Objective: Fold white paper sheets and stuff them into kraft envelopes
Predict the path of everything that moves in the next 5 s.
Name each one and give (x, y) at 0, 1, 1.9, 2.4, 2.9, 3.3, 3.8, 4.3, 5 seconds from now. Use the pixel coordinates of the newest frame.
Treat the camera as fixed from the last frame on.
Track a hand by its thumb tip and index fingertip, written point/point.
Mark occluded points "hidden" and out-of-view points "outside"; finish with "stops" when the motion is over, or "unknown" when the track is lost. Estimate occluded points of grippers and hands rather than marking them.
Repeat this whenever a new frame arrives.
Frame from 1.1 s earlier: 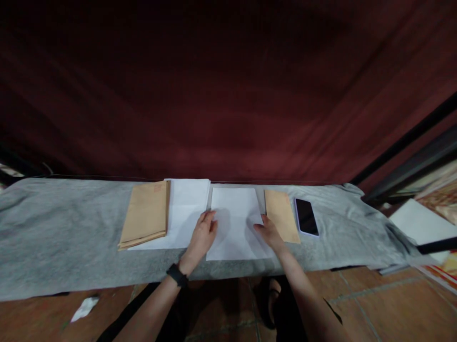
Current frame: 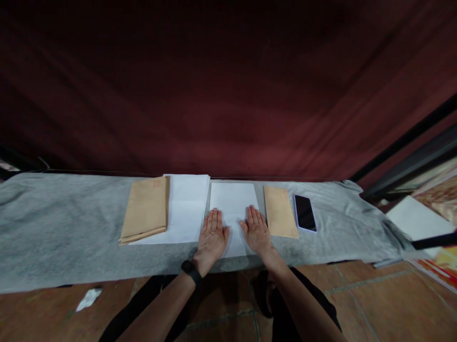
white paper sheet: (235, 218) (235, 218) (235, 218) (235, 218) (237, 218) (236, 218) (255, 203) (234, 215) (233, 221)
left hand: (225, 229)/(220, 213) (226, 233)/(222, 218) (227, 193)/(223, 184) (236, 251)/(237, 229) (220, 248)/(229, 243) (217, 232)/(216, 231) (215, 220)/(212, 222) (212, 231)/(208, 233) (212, 238)/(205, 239)
right hand: (242, 223)/(248, 209) (245, 220)/(248, 210) (242, 207)/(248, 197) (248, 220)/(247, 208) (257, 227)/(247, 217) (260, 228)/(253, 223) (280, 203)/(275, 197) (250, 224)/(251, 208) (254, 257)/(244, 241)

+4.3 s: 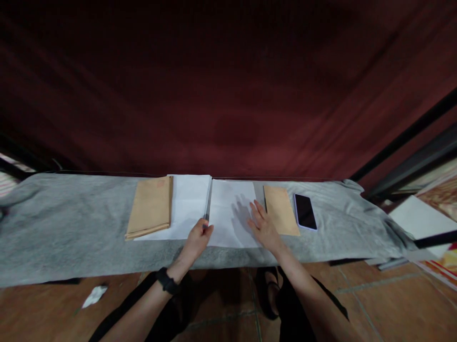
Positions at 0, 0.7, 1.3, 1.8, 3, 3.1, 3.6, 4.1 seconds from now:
left hand: (214, 227)/(210, 229) (213, 234)/(207, 235) (212, 234)/(213, 231) (214, 211)/(210, 216) (214, 208)/(214, 201) (214, 209)/(214, 201) (238, 214)/(236, 203) (228, 215)/(221, 204)
right hand: (250, 221)/(251, 205) (254, 252)/(245, 237) (260, 228)/(258, 232) (257, 209)/(259, 216) (238, 212)/(240, 200) (236, 214)/(239, 202) (241, 215)/(239, 203) (245, 213)/(250, 201)

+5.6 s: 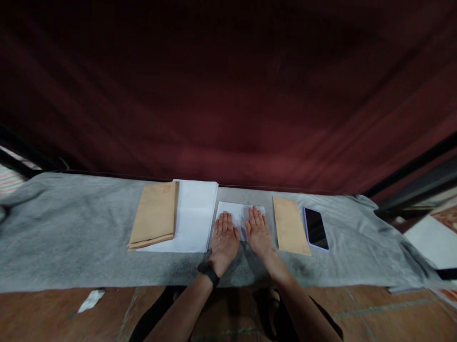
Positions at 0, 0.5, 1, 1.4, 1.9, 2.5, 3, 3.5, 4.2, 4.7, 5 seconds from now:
left hand: (234, 230)/(230, 215) (249, 220)/(243, 208) (237, 221)/(229, 208) (238, 229)/(240, 212) (241, 234)/(241, 219) (238, 239)/(237, 221) (238, 245)/(235, 227) (236, 241)/(232, 224) (238, 233)/(237, 218) (242, 223)/(241, 210) (240, 219)/(241, 207)
right hand: (249, 223)/(251, 210) (249, 227)/(246, 214) (251, 225)/(257, 212) (247, 230)/(249, 214) (248, 233)/(250, 218) (251, 234)/(252, 217) (245, 242)/(250, 225) (253, 237)/(260, 221) (252, 234)/(255, 219) (249, 223)/(250, 211) (245, 218)/(245, 209)

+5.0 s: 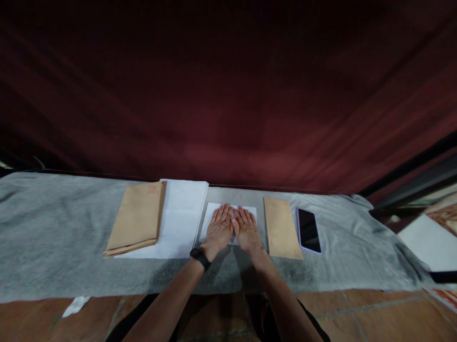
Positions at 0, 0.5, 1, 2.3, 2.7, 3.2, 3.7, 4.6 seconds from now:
white paper sheet: (231, 223) (231, 223) (231, 223) (231, 223) (231, 223) (231, 223) (230, 225) (232, 204)
left hand: (229, 222)/(231, 209) (223, 220)/(219, 207) (227, 240)/(232, 222) (228, 223)/(230, 210) (226, 220)/(224, 207) (223, 227)/(219, 212) (232, 246)/(238, 235) (224, 221)/(226, 228)
right hand: (234, 221)/(235, 211) (243, 220)/(250, 209) (231, 238)/(234, 220) (232, 219)/(232, 211) (238, 219)/(243, 208) (246, 220)/(251, 209) (248, 215)/(248, 207) (266, 202)/(260, 197)

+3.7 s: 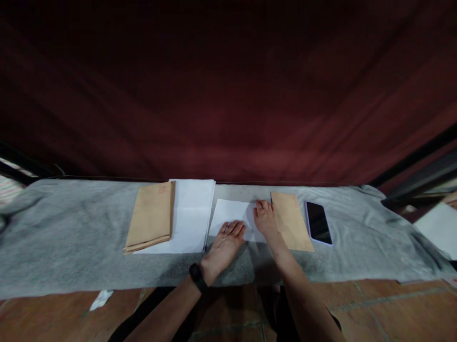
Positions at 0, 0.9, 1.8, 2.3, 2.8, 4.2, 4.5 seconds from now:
white paper sheet: (239, 219) (240, 199) (243, 221) stops
left hand: (242, 240)/(247, 229) (233, 215)/(236, 222) (245, 237)/(244, 221) (238, 229)/(242, 214) (236, 228)/(231, 214) (237, 220)/(234, 206) (232, 222)/(229, 207)
right hand: (256, 210)/(255, 202) (273, 195)/(267, 191) (265, 218)/(267, 205) (241, 226)/(241, 213) (251, 225)/(255, 211) (249, 219)/(255, 206) (252, 221)/(259, 207)

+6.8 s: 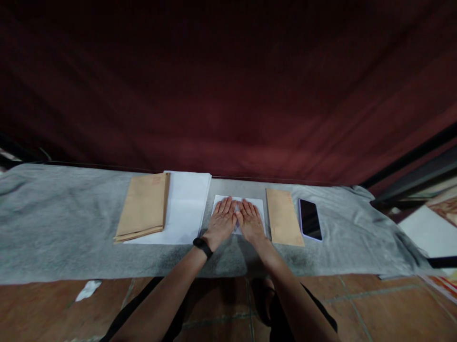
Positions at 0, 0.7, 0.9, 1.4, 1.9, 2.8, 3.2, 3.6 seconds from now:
left hand: (234, 215)/(236, 203) (230, 211)/(226, 199) (228, 212)/(222, 200) (235, 225)/(238, 210) (232, 224)/(230, 208) (237, 215)/(241, 202) (235, 215)/(233, 201) (230, 217)/(228, 204)
right hand: (238, 213)/(239, 204) (242, 212)/(251, 201) (244, 214)/(254, 203) (237, 220)/(240, 207) (242, 219)/(248, 205) (239, 209)/(239, 201) (243, 210)/(247, 199) (246, 212)/(252, 200)

